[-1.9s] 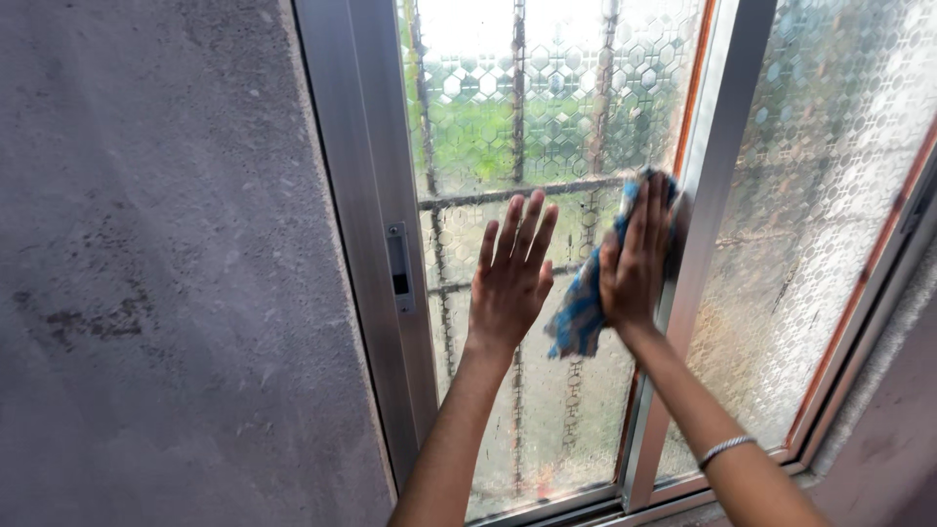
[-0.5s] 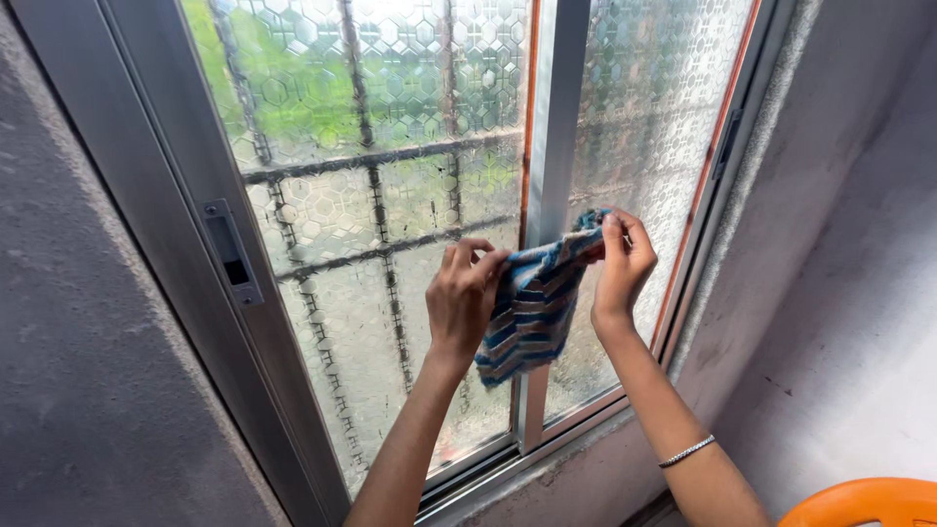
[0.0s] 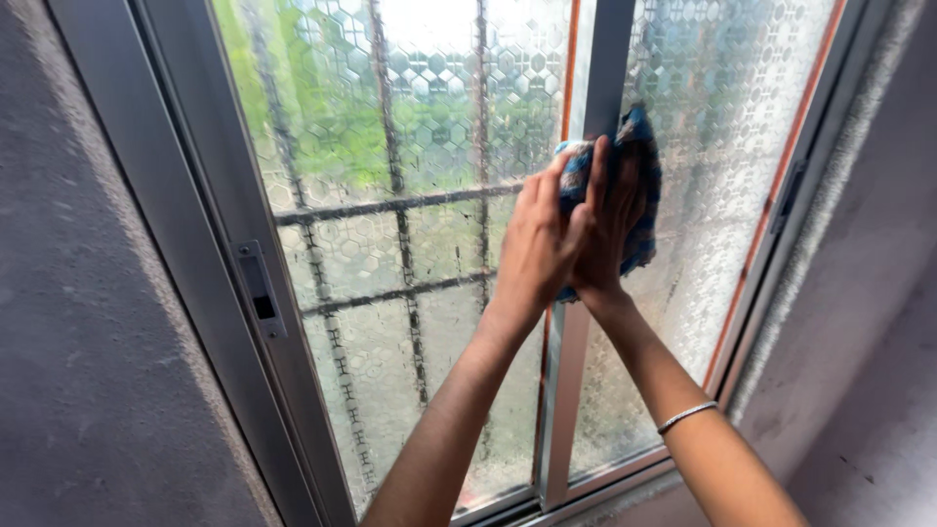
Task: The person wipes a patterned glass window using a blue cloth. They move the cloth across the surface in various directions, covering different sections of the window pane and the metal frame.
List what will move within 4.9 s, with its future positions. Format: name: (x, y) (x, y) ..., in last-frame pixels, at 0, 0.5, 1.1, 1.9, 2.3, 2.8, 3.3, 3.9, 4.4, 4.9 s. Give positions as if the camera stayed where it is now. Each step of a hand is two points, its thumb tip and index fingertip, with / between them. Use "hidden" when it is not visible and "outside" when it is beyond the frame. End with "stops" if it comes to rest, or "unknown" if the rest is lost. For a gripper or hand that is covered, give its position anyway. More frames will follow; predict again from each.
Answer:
blue zigzag-patterned cloth: (615, 198) (588, 229) (503, 138) (477, 129) (521, 169) (481, 185) (523, 59) outside outside outside
left hand: (590, 210)/(565, 152) (577, 242)/(565, 200) (409, 190)/(390, 118) (377, 180)/(336, 112) (370, 186)/(344, 120) (365, 174)/(345, 117) outside outside outside outside
right hand: (563, 194)/(606, 146) (550, 226)/(610, 166) (475, 91)/(510, 26) (418, 96)/(434, 32) (495, 132)/(519, 74) (454, 157)/(465, 94) (486, 12)/outside outside outside outside

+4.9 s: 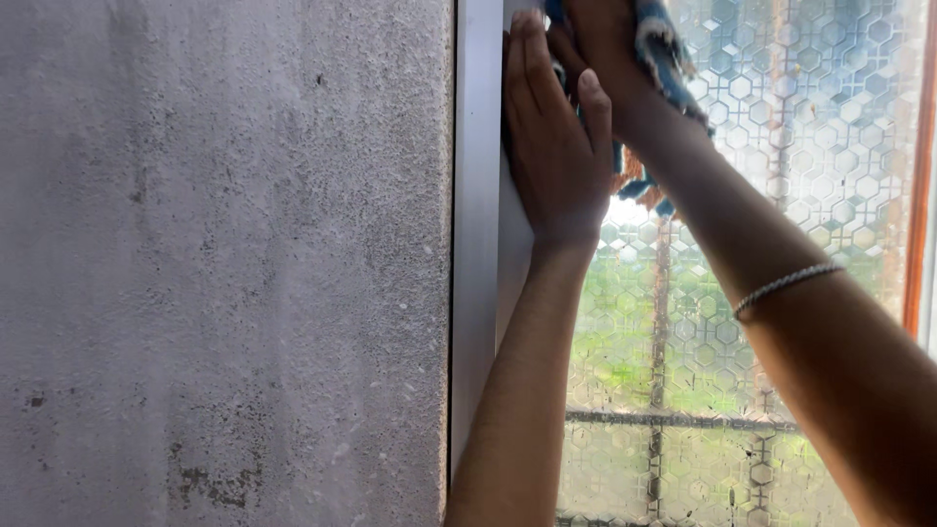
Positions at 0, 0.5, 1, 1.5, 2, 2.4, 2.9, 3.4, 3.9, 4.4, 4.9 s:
blue zigzag-patterned cloth: (644, 81) (680, 53) (920, 65) (909, 240) (776, 269) (862, 262) (888, 351) (795, 396) (644, 226) (640, 290) outside
left hand: (584, 73)/(535, 26) (648, 79)/(605, 9) (880, 77)/outside (866, 273)/(848, 190) (656, 251)/(641, 188) (665, 312)/(643, 243) (675, 331)/(669, 262) (647, 319)/(645, 259) (609, 318)/(559, 252) (612, 353)/(566, 284) outside/(928, 269)
right hand: (538, 46)/outside (578, 40)/outside (805, 16)/outside (816, 185)/(880, 122) (677, 228)/(710, 162) (753, 225)/(803, 153) (833, 276)/(827, 232) (719, 346)/(752, 270) (596, 167)/(622, 95) (553, 295)/(524, 228) (928, 248)/outside

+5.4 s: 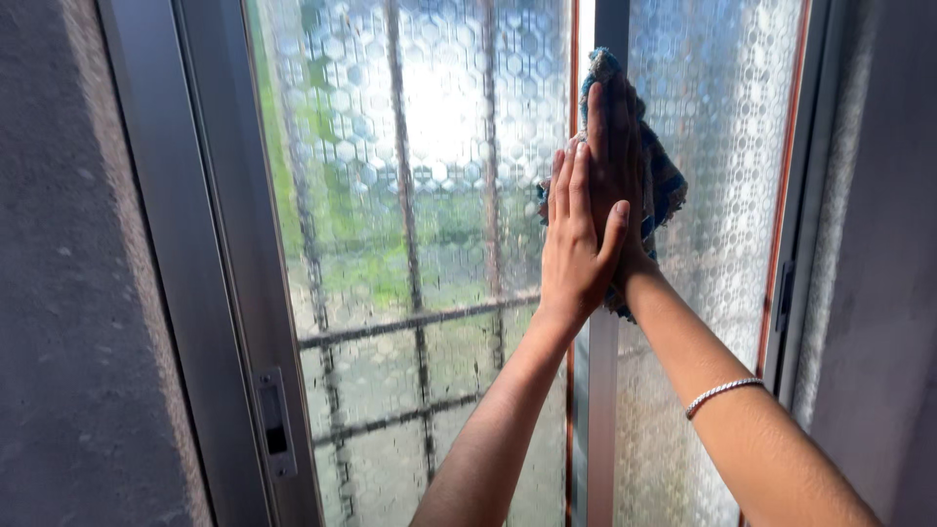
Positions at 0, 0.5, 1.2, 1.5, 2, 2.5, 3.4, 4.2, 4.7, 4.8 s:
blue zigzag-patterned cloth: (630, 179) (636, 86) outside outside outside (789, 23) (621, 17) (647, 89) (635, 148) (643, 174)
left hand: (622, 209)/(578, 150) (626, 103)/(585, 30) outside outside outside outside (634, 78)/(575, 75) (605, 144)/(585, 161) (634, 220)/(584, 224) (631, 254)/(586, 256)
right hand: (570, 158)/(602, 94) (576, 44)/outside outside outside outside outside outside (574, 48)/outside (575, 106)/(613, 47) (583, 146)/(629, 79)

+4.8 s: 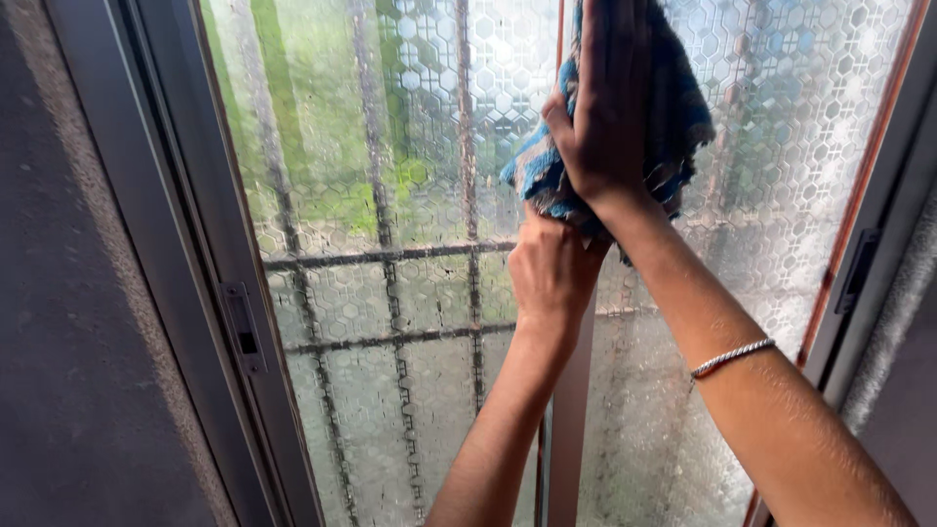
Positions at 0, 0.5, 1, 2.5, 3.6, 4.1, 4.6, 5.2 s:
blue zigzag-patterned cloth: (622, 124) (620, 188) (699, 111) outside (784, 216) (697, 199) (624, 185) (606, 193)
left hand: (608, 218)/(560, 217) (592, 263)/(570, 264) (673, 206)/(648, 124) (858, 63)/outside (617, 203)/(583, 164) (607, 211)/(554, 204) (591, 226)/(545, 229) (538, 223)/(506, 156)
right hand: (559, 89)/(600, 4) (557, 155)/(600, 88) (606, 104)/(629, 29) outside (716, 207)/(722, 143) (636, 154)/(660, 92) (539, 151)/(602, 82) (530, 149)/(584, 81)

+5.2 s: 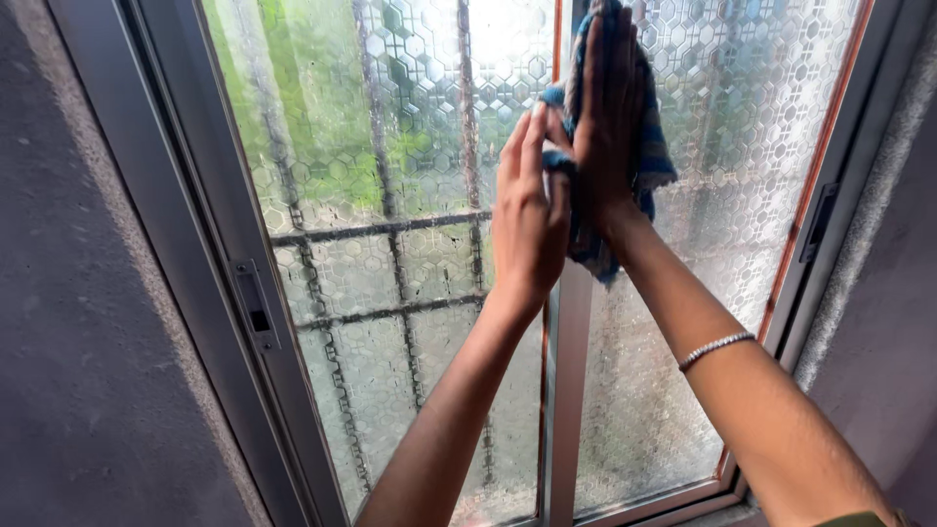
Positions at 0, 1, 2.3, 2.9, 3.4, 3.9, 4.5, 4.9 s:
blue zigzag-patterned cloth: (615, 143) (594, 284) (682, 308) (698, 293) (881, 193) (835, 287) (856, 268) (833, 256)
left hand: (558, 172)/(528, 108) (582, 352)/(533, 297) (662, 302)/(661, 260) (642, 301)/(642, 253) (765, 291)/(789, 243) (785, 289)/(800, 244) (781, 290)/(799, 245) (765, 298)/(785, 262)
right hand: (540, 105)/(596, 34) (546, 273)/(576, 228) (702, 293)/(711, 248) (623, 298)/(619, 261) (867, 167)/(894, 132) (831, 262)/(824, 240) (854, 243)/(863, 217) (821, 199)/(854, 154)

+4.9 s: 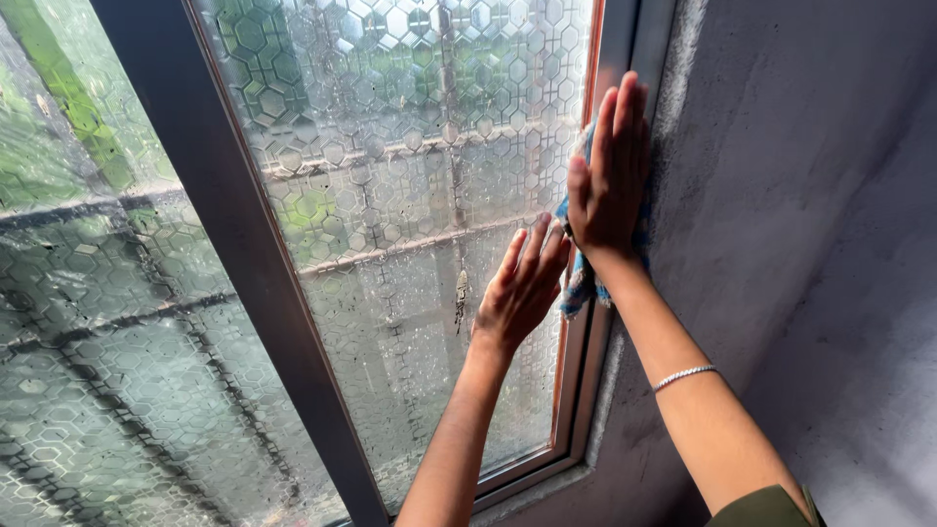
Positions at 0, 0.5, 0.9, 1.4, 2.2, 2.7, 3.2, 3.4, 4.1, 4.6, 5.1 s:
blue zigzag-patterned cloth: (593, 227) (583, 299) (583, 307) (486, 308) (461, 286) (324, 363) (279, 403) (274, 320) (425, 354) (509, 310) (555, 292)
left hand: (554, 271)/(565, 230) (518, 344)/(537, 303) (520, 348)/(541, 306) (417, 380)/(430, 337) (373, 382)/(365, 337) (246, 442)/(224, 387) (232, 440)/(228, 391) (263, 432)/(200, 377) (336, 450)/(301, 397) (397, 390)/(382, 337) (491, 326)/(492, 284)
right hand: (579, 153)/(612, 91) (572, 249)/(594, 200) (575, 265)/(611, 239) (441, 305)/(461, 264) (443, 273)/(499, 239) (303, 354)/(348, 302) (241, 400)/(262, 356) (256, 370)/(277, 325) (389, 341)/(440, 303) (490, 286)/(520, 242) (539, 275)/(564, 233)

